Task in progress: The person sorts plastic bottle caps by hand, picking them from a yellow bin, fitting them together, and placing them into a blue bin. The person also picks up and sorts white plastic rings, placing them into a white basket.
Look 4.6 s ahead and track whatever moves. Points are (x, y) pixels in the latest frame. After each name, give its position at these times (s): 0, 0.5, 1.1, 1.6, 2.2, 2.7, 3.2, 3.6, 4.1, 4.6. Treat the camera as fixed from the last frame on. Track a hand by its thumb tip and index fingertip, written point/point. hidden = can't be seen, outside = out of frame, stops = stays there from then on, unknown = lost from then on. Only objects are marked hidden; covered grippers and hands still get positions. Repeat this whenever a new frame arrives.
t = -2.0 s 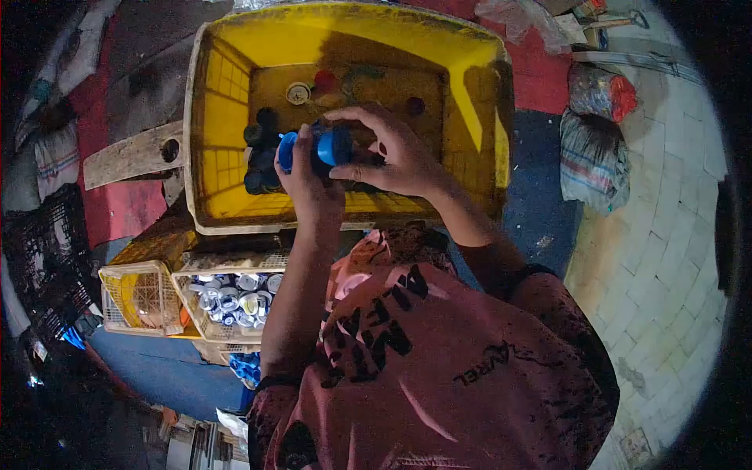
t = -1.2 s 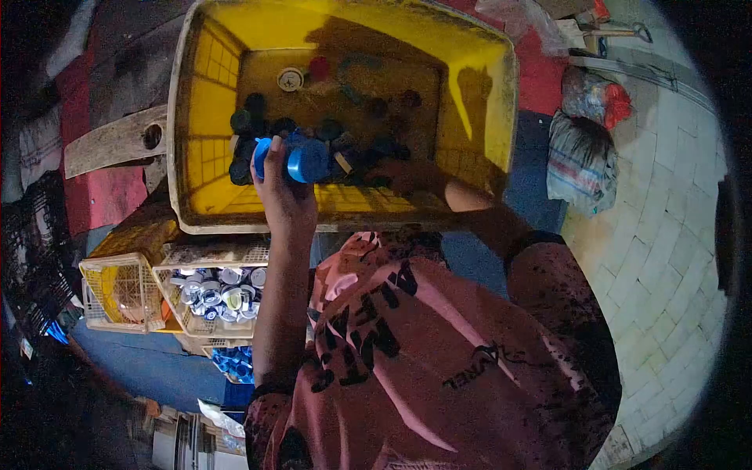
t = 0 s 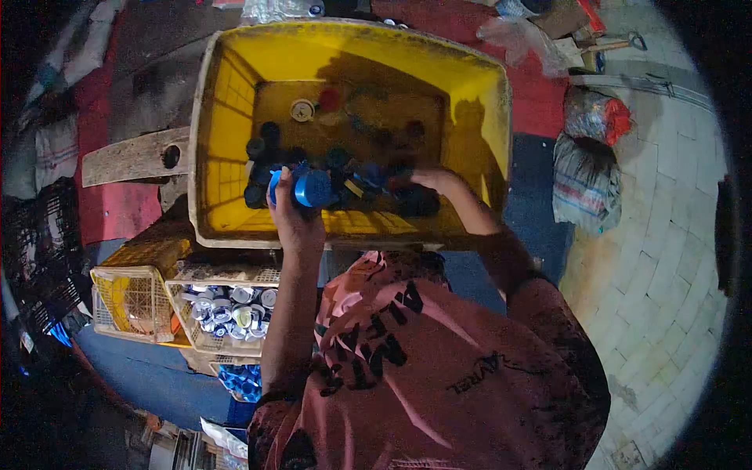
bunch of blue bottle caps: (301, 188) (269, 192) (209, 280) (239, 395) (328, 460) (332, 467) outside (301, 468) (288, 464) (290, 464)
bunch of blue bottle caps: (376, 177) (336, 170) (232, 235) (235, 359) (318, 448) (322, 460) (310, 466) (298, 467) (293, 465) (286, 460)
left hand: (283, 173)/(288, 171) (237, 187)/(256, 167) (200, 267)/(188, 272) (229, 388)/(221, 388) (322, 462)/(319, 459) (326, 468)/(327, 467) outside (298, 469)/(297, 466) (289, 469)/(286, 460) (292, 468)/(285, 465)
right hand: (391, 184)/(385, 160) (346, 183)/(336, 144) (237, 237)/(239, 222) (242, 362)/(237, 349) (319, 449)/(315, 447) (320, 461)/(319, 459) (313, 468)/(309, 464) (300, 469)/(297, 465) outside/(281, 462) (282, 465)/(273, 457)

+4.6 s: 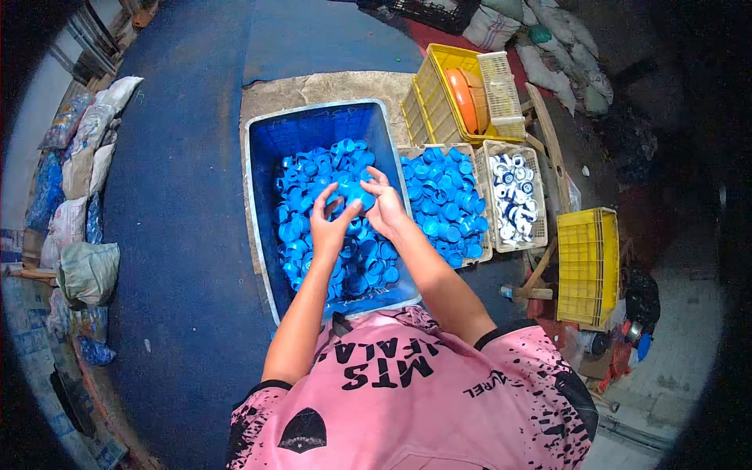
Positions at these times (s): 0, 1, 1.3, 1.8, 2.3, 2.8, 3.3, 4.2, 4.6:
bunch of blue bottle caps: (341, 200) (339, 220) hidden hidden hidden hidden hidden hidden hidden
left hand: (355, 203)/(336, 187) (316, 216)/(326, 212) (326, 226)/(320, 220) (418, 246)/(414, 243) (539, 269)/(538, 269) (573, 259)/(571, 261) (613, 246)/(612, 246) (608, 247)/(611, 245) (606, 248)/(609, 245)
right hand: (363, 181)/(368, 168) (349, 216)/(359, 185) (366, 231)/(368, 208) (459, 270)/(456, 260) (556, 315)/(556, 312) (585, 311)/(583, 309) (622, 286)/(620, 286) (579, 242)/(580, 223) (575, 242)/(577, 230)

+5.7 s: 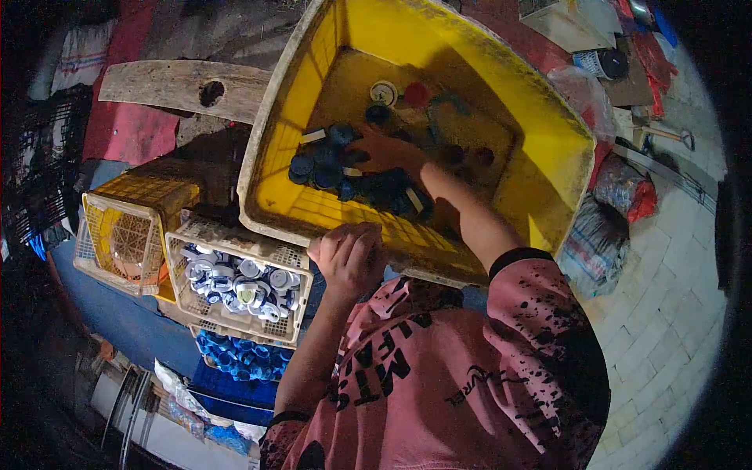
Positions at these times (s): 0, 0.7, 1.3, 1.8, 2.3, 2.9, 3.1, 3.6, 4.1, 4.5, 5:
bunch of blue bottle caps: (354, 157) (370, 161) (399, 175) (403, 185) (405, 215) (353, 311) (301, 359) (270, 430) (311, 468) (334, 465) (309, 457)
left hand: (377, 241)/(375, 228) (377, 238)/(373, 225) (404, 203)/(380, 157) (413, 201)/(386, 170) (393, 211)/(383, 183) (350, 332)/(311, 278) (307, 382)/(263, 335) (278, 435)/(249, 412) outside/(299, 461) (336, 468)/(327, 460) (312, 465)/(304, 452)
right hand: (359, 170)/(343, 150) (376, 179)/(363, 146) (394, 198)/(392, 151) (403, 209)/(396, 167) (412, 239)/(416, 189) (367, 339)/(378, 298) (325, 374)/(316, 343) (290, 444)/(277, 427) outside/(313, 464) outside/(330, 465) (317, 459)/(310, 455)

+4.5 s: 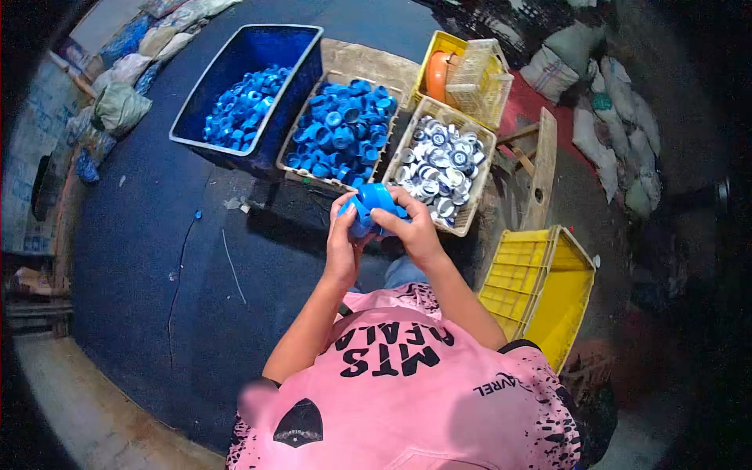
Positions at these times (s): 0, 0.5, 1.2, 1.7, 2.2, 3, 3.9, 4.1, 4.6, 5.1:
bunch of blue bottle caps: (371, 209) (302, 153) (242, 77) (226, 59) (242, 48) (244, 44) (239, 51) (236, 53) stops
left hand: (347, 207)/(357, 196) (280, 147)/(292, 145) (233, 79)/(233, 82) (221, 55)/(225, 59) (230, 42)/(237, 44) (237, 46)/(242, 45) (241, 52)/(238, 50) stops
right hand: (377, 215)/(375, 202) (299, 166)/(304, 156) (241, 78)/(243, 77) (220, 59)/(229, 60) (228, 54)/(263, 46) (243, 38)/(257, 44) (242, 44)/(260, 49) (243, 47)/(250, 51) (243, 46)/(253, 49) (239, 47)/(239, 53)

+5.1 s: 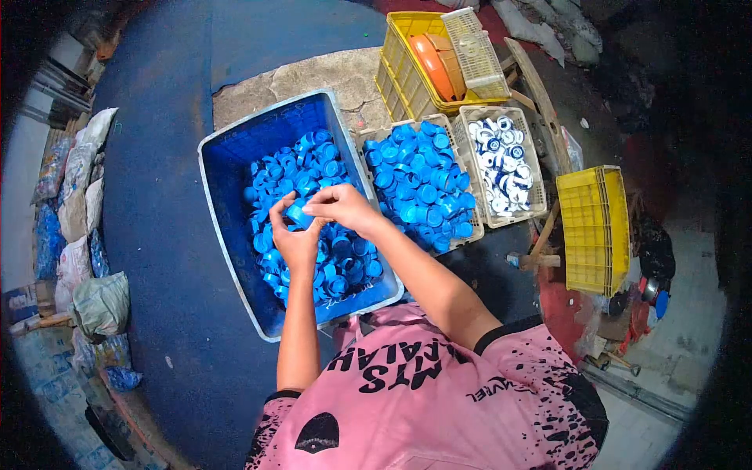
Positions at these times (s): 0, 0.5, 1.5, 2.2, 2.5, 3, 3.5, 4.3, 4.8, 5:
left hand: (328, 212)/(294, 202) (336, 218)/(292, 210) (594, 245)/(594, 243) (622, 232)/(626, 231) (620, 227)/(622, 225) stops
right hand: (306, 204)/(309, 210) (350, 197)/(349, 195) (615, 291)/(613, 288) (609, 260)/(604, 262) (590, 252)/(590, 246) (580, 247)/(579, 247) (587, 239)/(584, 236) (580, 237)/(579, 233) (580, 240)/(579, 236) (575, 244)/(574, 238)

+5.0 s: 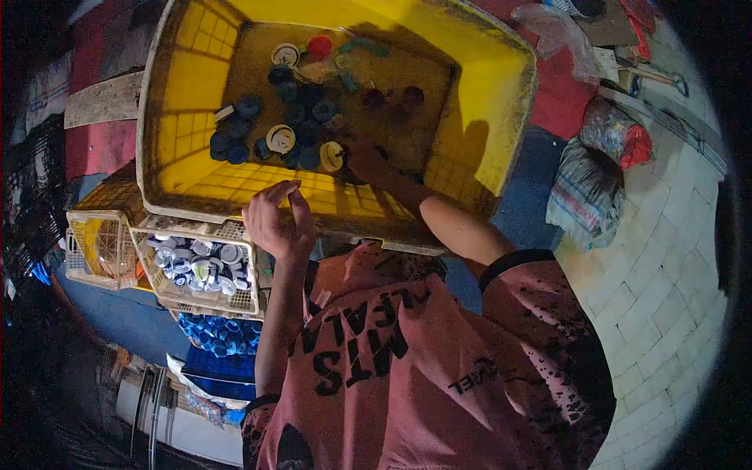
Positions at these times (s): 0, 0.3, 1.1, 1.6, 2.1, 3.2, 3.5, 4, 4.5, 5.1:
bunch of blue bottle caps: hidden hidden hidden hidden hidden (294, 192) (249, 223) (300, 308) (309, 392) (288, 449)
left hand: (292, 190)/(292, 183) (292, 189)/(293, 184) (292, 189)/(294, 181) (294, 191)/(297, 184) (294, 191)/(297, 185) (246, 172)/(290, 108) (157, 188)/(233, 135) (193, 300)/(250, 252) (253, 417)/(269, 387) (287, 462)/(271, 449)
right hand: (343, 154)/(333, 142) (350, 168)/(339, 143) (350, 181)/(337, 162) (345, 182)/(332, 163) (344, 183)/(330, 163) (314, 231)/(257, 136) (285, 285)/(241, 161) (320, 329)/(331, 249) (329, 395)/(311, 355) (278, 453)/(263, 442)

